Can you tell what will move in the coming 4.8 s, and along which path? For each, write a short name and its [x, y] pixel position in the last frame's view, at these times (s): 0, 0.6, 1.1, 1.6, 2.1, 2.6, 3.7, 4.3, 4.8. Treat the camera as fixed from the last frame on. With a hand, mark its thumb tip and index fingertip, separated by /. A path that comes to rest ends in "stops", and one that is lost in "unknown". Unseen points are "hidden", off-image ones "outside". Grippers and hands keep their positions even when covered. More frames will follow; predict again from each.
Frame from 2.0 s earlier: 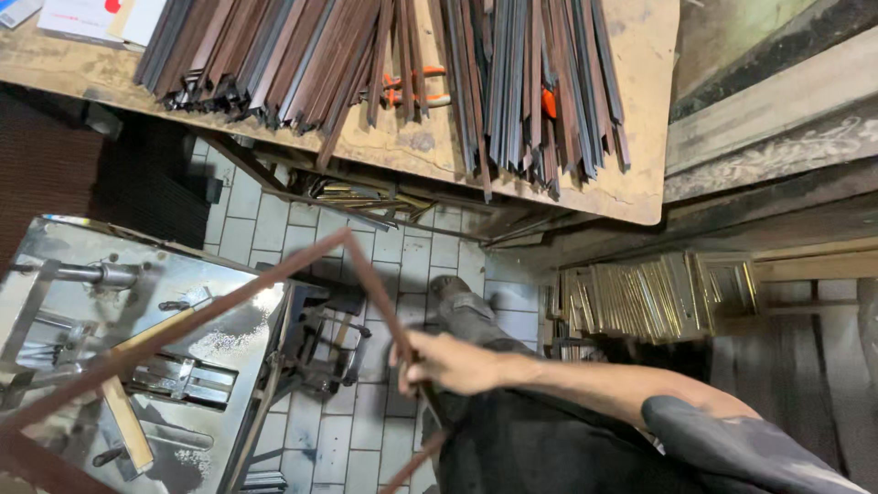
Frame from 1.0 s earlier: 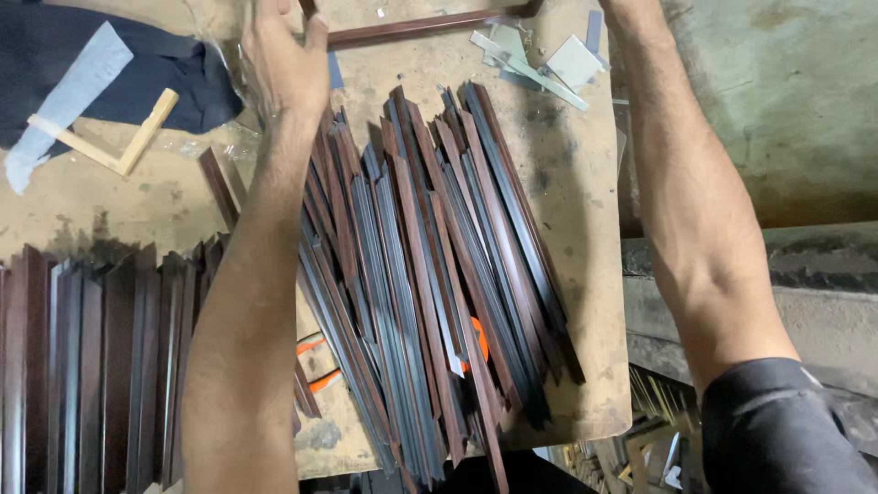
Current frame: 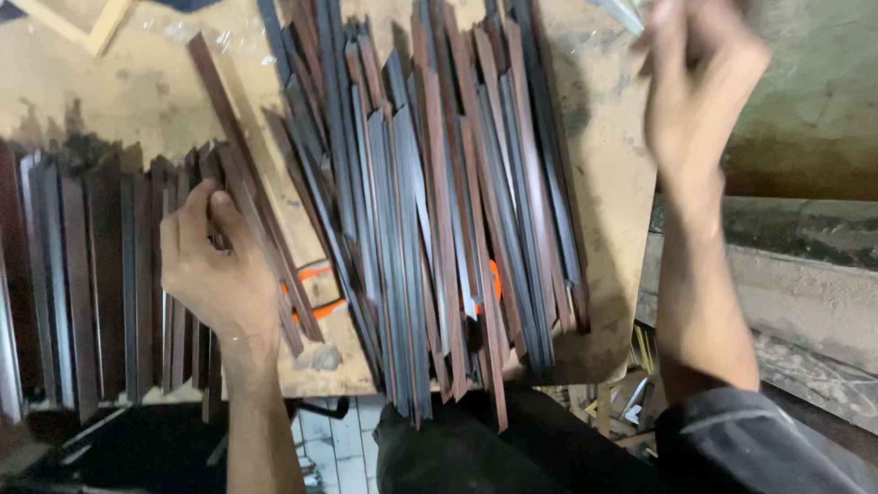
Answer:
short brown moulding strip: hidden hidden [88, 384] outside outside outside outside outside outside
long brown moulding strip: hidden hidden [506, 124] outside [286, 413] outside outside outside outside
left hand: [230, 197]/[216, 187] [185, 262]/[180, 269] [132, 443]/[109, 437] outside outside outside outside outside outside

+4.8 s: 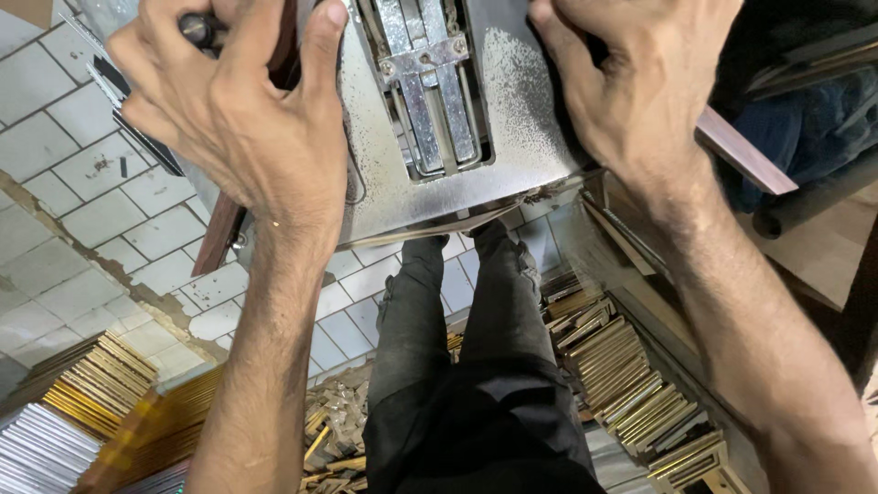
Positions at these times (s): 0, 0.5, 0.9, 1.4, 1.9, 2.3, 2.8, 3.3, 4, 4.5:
short brown moulding strip: [279, 71] [282, 63] [290, 47] [298, 44] [297, 41] [295, 43] [300, 51] [301, 47] [291, 83] [335, 85]
long brown moulding strip: [610, 55] [607, 46] [604, 38] [600, 35] [605, 30] [603, 30] [597, 34] [596, 30] [603, 48] [613, 81]
left hand: [334, 33]/outside [341, 6]/outside outside [342, 2]/outside outside outside [341, 5]/outside outside [349, 19]/outside [289, 221]/[254, 198]

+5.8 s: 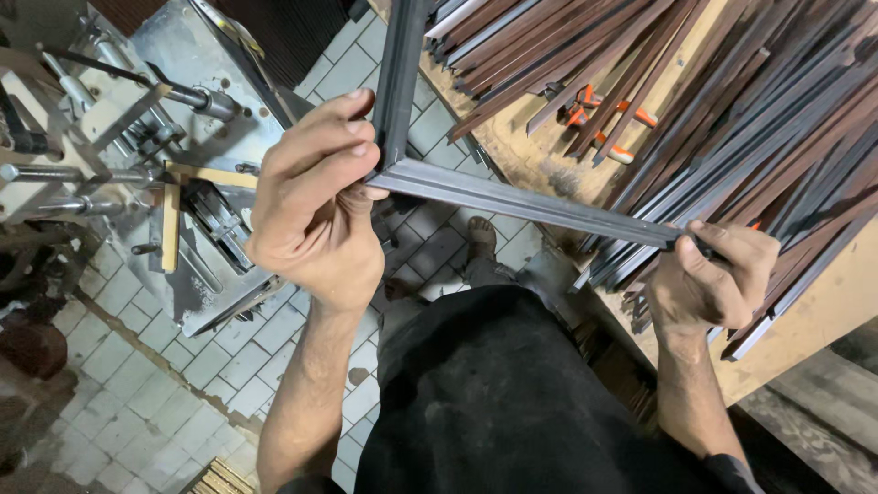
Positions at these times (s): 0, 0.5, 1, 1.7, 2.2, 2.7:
short brown moulding strip: [403, 55] [405, 68] [358, 256] outside hidden hidden
long brown moulding strip: [542, 209] [548, 229] [573, 195] [796, 122] [823, 112] [835, 151]
short brown moulding strip: hidden hidden hidden hidden [558, 66] [483, 108]
left hand: [390, 155]/[367, 144] [383, 170]/[363, 174] [383, 149]/[400, 99] [352, 104]/[354, 40] [548, 96]/[549, 75] [526, 181]/[521, 185]
right hand: [677, 229]/[679, 241] [686, 233]/[695, 261] [692, 249]/[704, 223] [761, 219]/[796, 184] [777, 187]/[822, 153] [583, 229]/[605, 176]

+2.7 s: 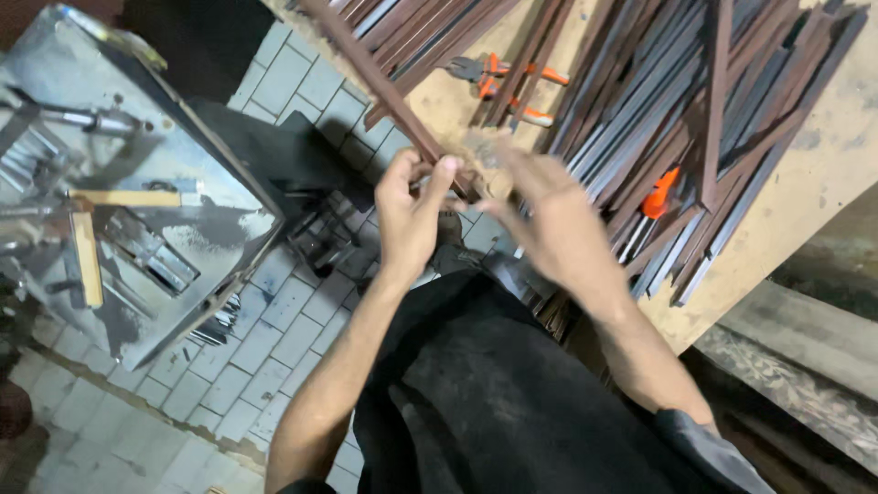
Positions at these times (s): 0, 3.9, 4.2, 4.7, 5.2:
short brown moulding strip: [384, 89] [170, 314] [171, 313] [161, 309] [161, 312]
left hand: [442, 159]/[440, 164] [185, 284]/[176, 275] [182, 282]/[181, 287] [173, 273]/[164, 271] [179, 268]/[154, 257]
right hand: [502, 199]/[512, 141] [10, 99]/[20, 54] [54, 103]/[26, 65] unknown

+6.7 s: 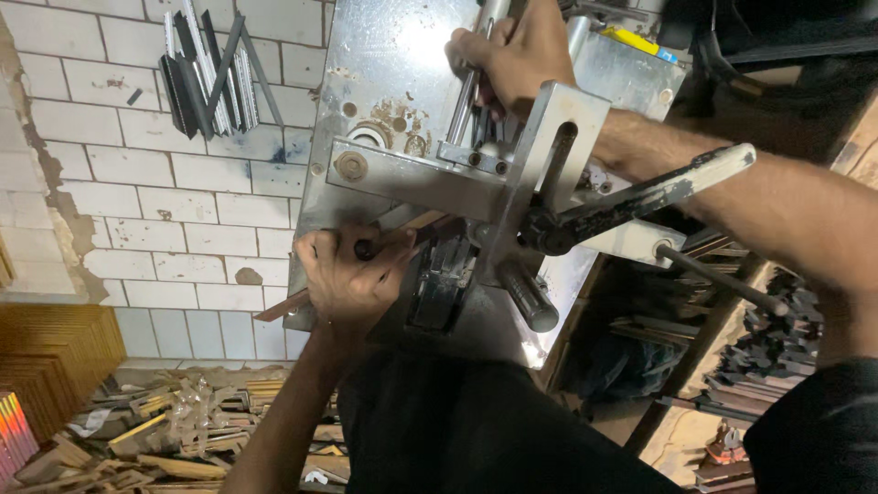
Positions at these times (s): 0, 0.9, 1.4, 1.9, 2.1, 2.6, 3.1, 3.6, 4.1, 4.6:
short brown moulding strip: [354, 269] [357, 272] [359, 265] [366, 215] [351, 184] [345, 175] [339, 166] [367, 203] [368, 253] [368, 253]
long brown moulding strip: hidden hidden hidden hidden hidden hidden outside outside [566, 466] [559, 427]
left hand: [409, 249]/[408, 237] [407, 250]/[409, 240] [400, 250]/[405, 234] [402, 204]/[402, 189] [387, 178]/[401, 162] [429, 165]/[438, 138] [377, 172]/[378, 148] [419, 191]/[413, 165] [431, 463]/[446, 422] [427, 432]/[430, 412]
right hand: [454, 34]/[473, 44] [501, 86]/[468, 57] [471, 68]/[476, 57] unknown

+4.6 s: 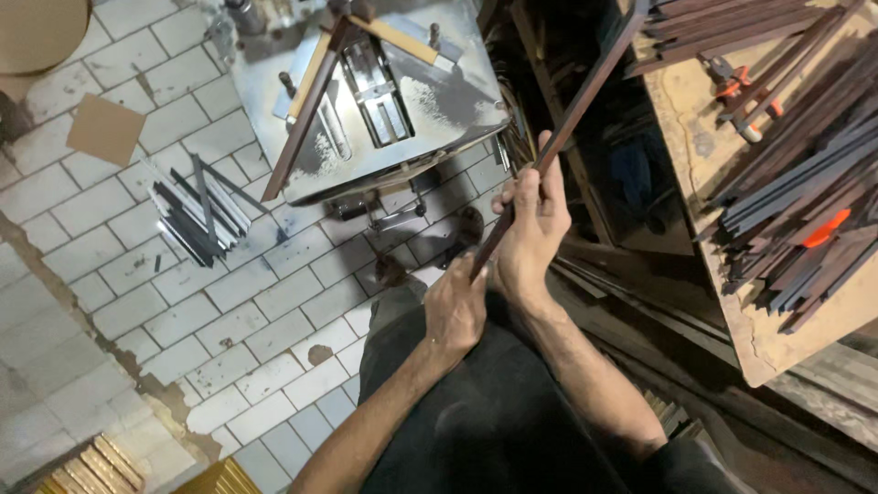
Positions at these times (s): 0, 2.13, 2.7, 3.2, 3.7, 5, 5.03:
short brown moulding strip: [305, 113] [304, 130] [300, 134] [293, 142] [294, 139] stops
long brown moulding strip: [556, 141] hidden hidden hidden hidden [487, 108] [487, 108]
left hand: [484, 271]/[471, 249] [325, 100]/[306, 110] [333, 102]/[306, 119] [328, 108]/[288, 106] [287, 188]/[258, 157] [286, 183]/[271, 164] [287, 182]/[271, 164]

